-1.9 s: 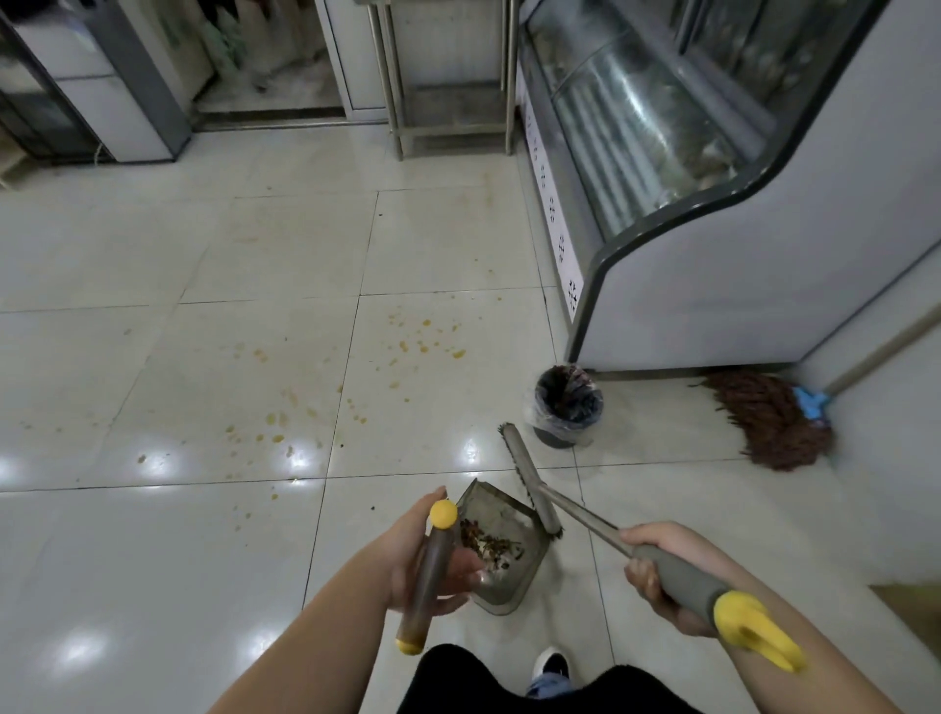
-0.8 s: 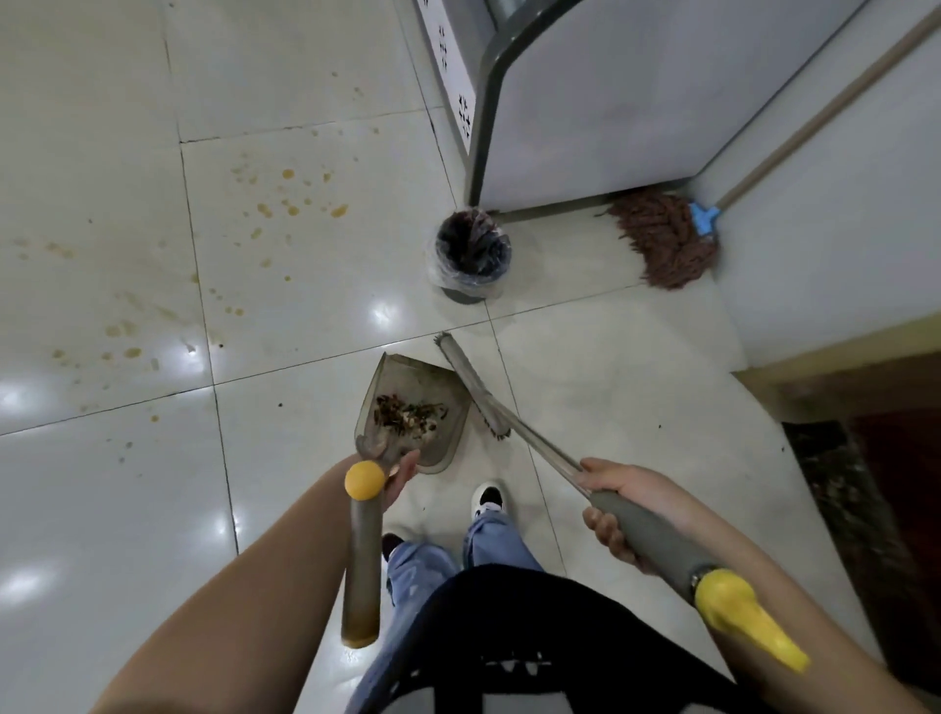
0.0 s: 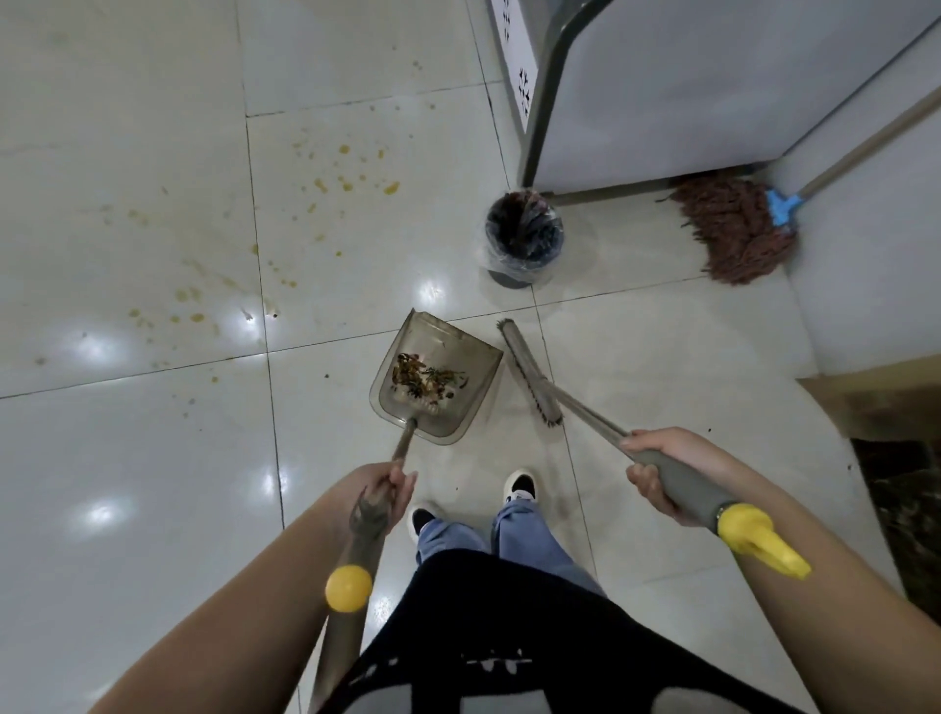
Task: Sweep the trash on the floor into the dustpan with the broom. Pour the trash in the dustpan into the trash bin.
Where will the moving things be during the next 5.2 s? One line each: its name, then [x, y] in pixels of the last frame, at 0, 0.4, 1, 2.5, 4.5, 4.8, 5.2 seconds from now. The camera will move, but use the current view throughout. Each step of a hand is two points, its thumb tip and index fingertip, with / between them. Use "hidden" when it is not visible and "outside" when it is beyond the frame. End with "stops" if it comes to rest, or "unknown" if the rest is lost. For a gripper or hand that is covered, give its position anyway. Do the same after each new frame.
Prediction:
grey broom with yellow loop end: [600, 425] [542, 436] [533, 451] [918, 372] [864, 219] [909, 198] outside
long-handled grey dustpan: [421, 396] [408, 394] [389, 401] [657, 186] [661, 131] [677, 132] [675, 141]
right hand: [619, 450]/[629, 455] [548, 455]/[555, 470] [542, 471]/[557, 480] [922, 377]/outside [867, 242]/[933, 231] [906, 209]/outside [940, 210]/outside

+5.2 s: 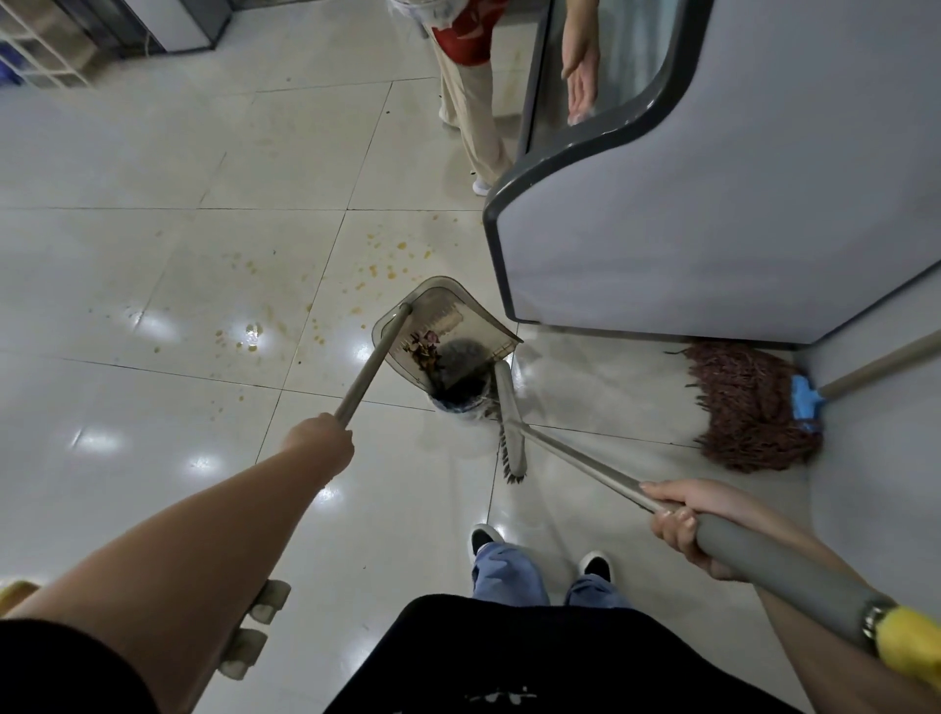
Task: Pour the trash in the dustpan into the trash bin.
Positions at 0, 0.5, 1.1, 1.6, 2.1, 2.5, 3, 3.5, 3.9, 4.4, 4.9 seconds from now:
grey broom with yellow loop end: [610, 477] [606, 474] [595, 481] [600, 485] [595, 481] [589, 484] [579, 478] [581, 475] [585, 475] [606, 455] [621, 459]
long-handled grey dustpan: [444, 339] [444, 347] [437, 354] [426, 362] [422, 362] [421, 367] [418, 364] [422, 360] [429, 358] [421, 358] [414, 359]
left hand: [346, 429]/[328, 441] [350, 444]/[338, 470] [347, 475]/[347, 513] [354, 480]/[353, 512] [339, 467]/[350, 505] [358, 483]/[360, 528] [364, 484]/[368, 529] [360, 491]/[363, 540] [356, 498]/[356, 546] unknown
right hand: [627, 484]/[661, 519] [618, 478]/[652, 508] [608, 485]/[639, 515] [618, 486]/[645, 518] [613, 481]/[643, 515] [604, 482]/[628, 513] [593, 474]/[617, 504] [592, 472]/[618, 497] [593, 468]/[622, 498] [619, 456]/[656, 504] [637, 456]/[676, 498]

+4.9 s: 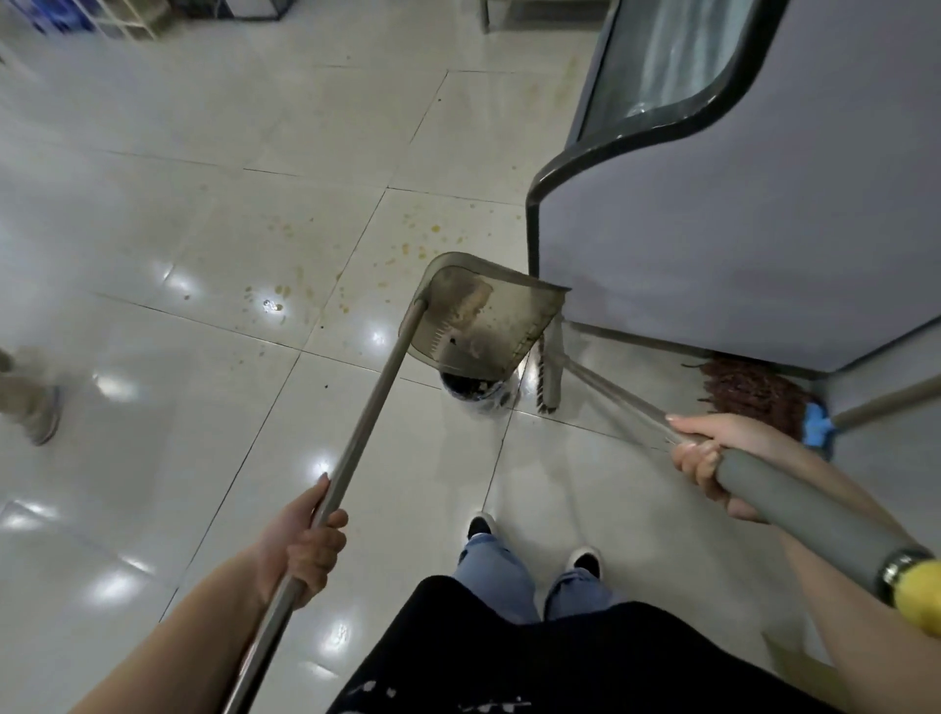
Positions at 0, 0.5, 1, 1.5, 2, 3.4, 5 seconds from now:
grey broom with yellow loop end: [644, 412] [565, 412] [567, 418] [555, 400] [537, 400] [725, 459] [723, 382]
long-handled grey dustpan: [465, 322] [462, 324] [493, 320] [458, 326] [464, 334] hidden [606, 417]
right hand: [658, 415]/[695, 447] [581, 413]/[586, 424] [573, 416]/[578, 423] [564, 400]/[566, 408] [540, 396]/[550, 402] [736, 478]/[750, 496] [714, 380]/[730, 386]

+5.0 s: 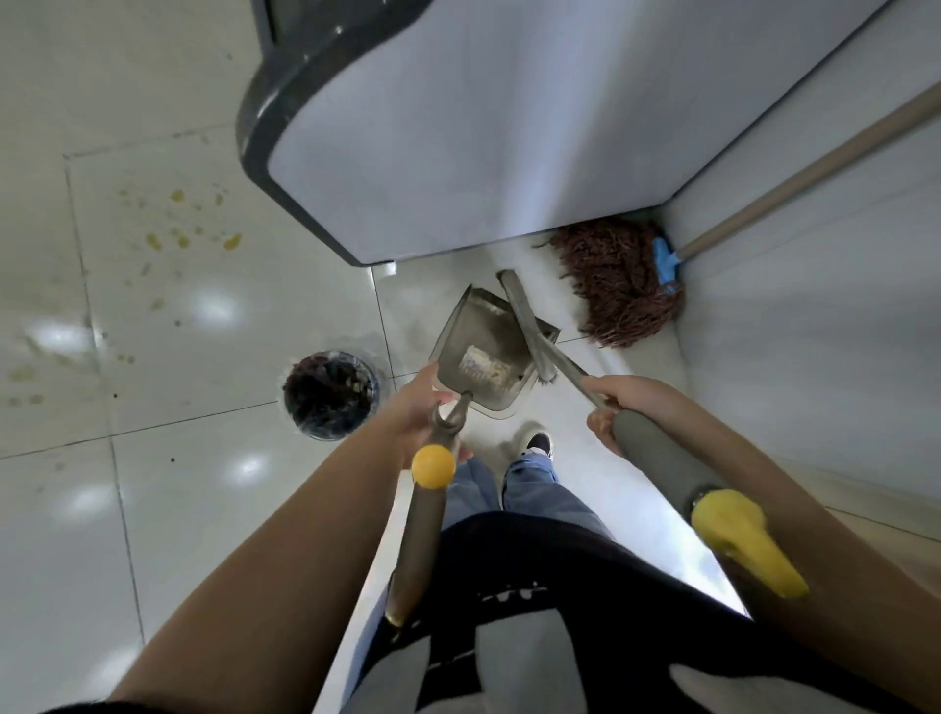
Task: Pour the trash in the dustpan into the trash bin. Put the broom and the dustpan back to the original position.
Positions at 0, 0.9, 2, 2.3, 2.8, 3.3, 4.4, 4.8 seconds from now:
grey broom with yellow loop end: [588, 389] [568, 294] [540, 221] [531, 197] [523, 146] [516, 129] [434, 186] [434, 186]
long-handled grey dustpan: [485, 356] [458, 378] [467, 306] stops
left hand: [445, 365]/[457, 390] [435, 383]/[459, 321] [584, 19]/outside [579, 38]/[599, 6] outside outside outside/[856, 49] outside
right hand: [577, 382]/[597, 398] [657, 158]/[581, 205] [623, 112]/[556, 130] [615, 98]/[556, 108] [658, 8]/[572, 50] outside outside/[905, 73] outside

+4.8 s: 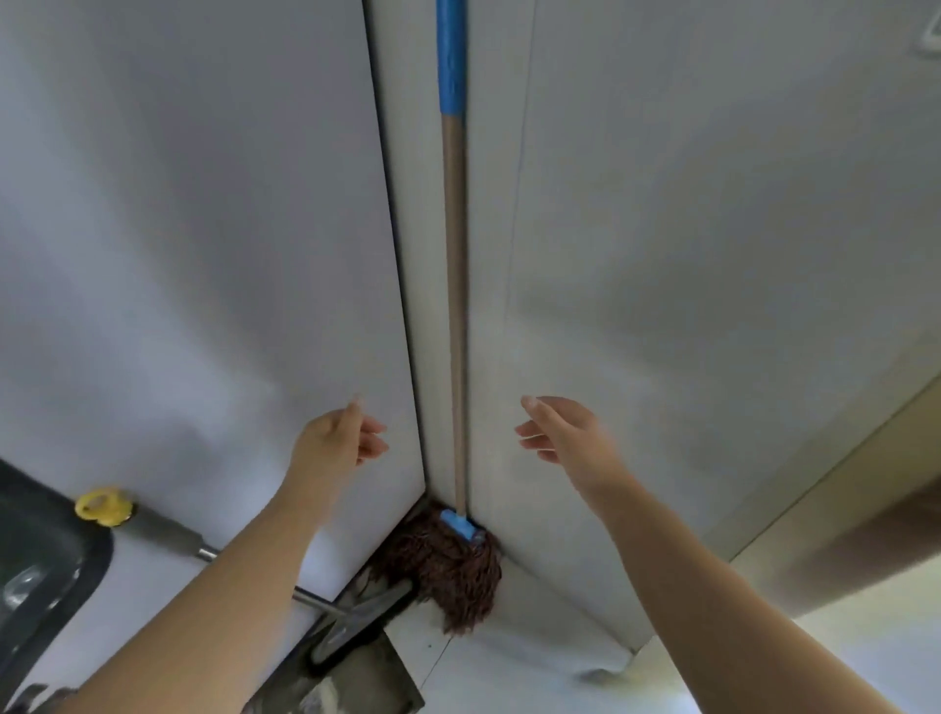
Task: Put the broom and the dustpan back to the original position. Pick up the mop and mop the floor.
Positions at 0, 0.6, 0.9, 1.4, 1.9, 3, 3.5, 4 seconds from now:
brown string mop with blue grip: [459, 383] [459, 383] [459, 383] [502, 369] [503, 317] outside hidden hidden
left hand: [358, 396]/[383, 428] [439, 344]/[429, 353] [450, 341]/[443, 337] [485, 345]/[471, 342] [532, 298]/[517, 309] unknown
right hand: [519, 398]/[514, 409] [455, 328]/[479, 311] [446, 310]/[467, 312] [437, 276]/[444, 278] [490, 154]/[508, 190] unknown

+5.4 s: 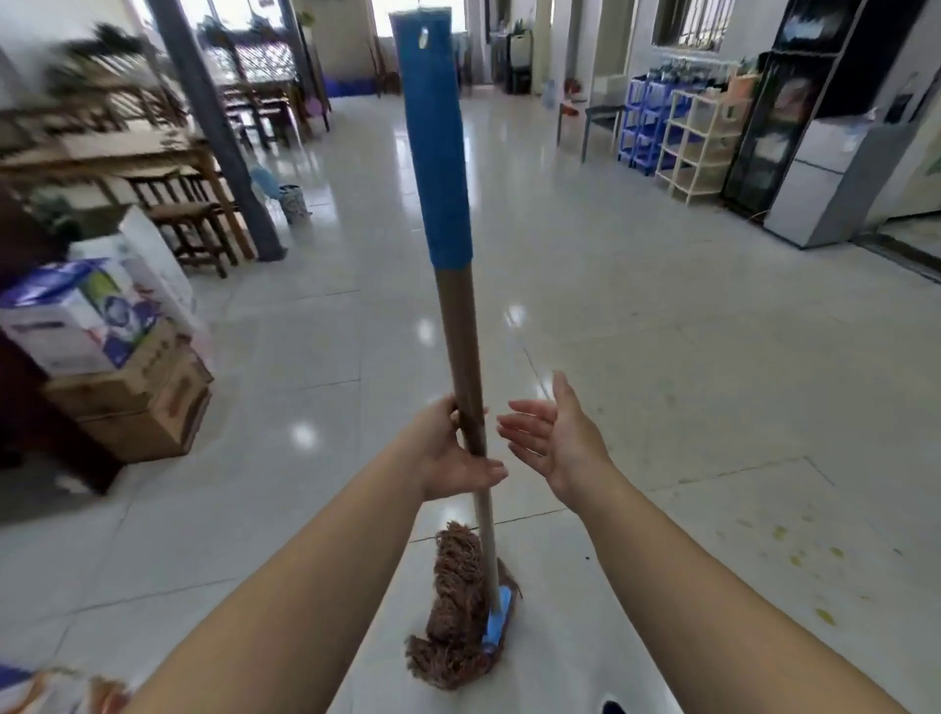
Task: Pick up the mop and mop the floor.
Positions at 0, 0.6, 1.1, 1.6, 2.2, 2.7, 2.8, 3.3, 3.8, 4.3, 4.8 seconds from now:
brown string mop with blue grip: [473, 439] [436, 598] [446, 690] [516, 568] [606, 623] [527, 536] [519, 539] [480, 524] [441, 488] [429, 463] [298, 407]
left hand: [488, 402]/[492, 424] [407, 569]/[408, 569] outside/[420, 713] [538, 675]/[538, 571] [597, 646]/[583, 610] [467, 538]/[499, 537] [484, 522]/[519, 539] [448, 503]/[413, 534] [401, 467]/[371, 484] [389, 442]/[362, 456] [258, 386]/[219, 391]
right hand: [553, 370]/[505, 405] [428, 553]/[426, 591] [424, 633]/[435, 645] [480, 502]/[498, 519] [605, 592]/[590, 609] [538, 525]/[534, 528] [533, 526]/[528, 528] [499, 515]/[493, 522] [458, 493]/[445, 491] [457, 470]/[445, 466] [341, 417]/[319, 409]

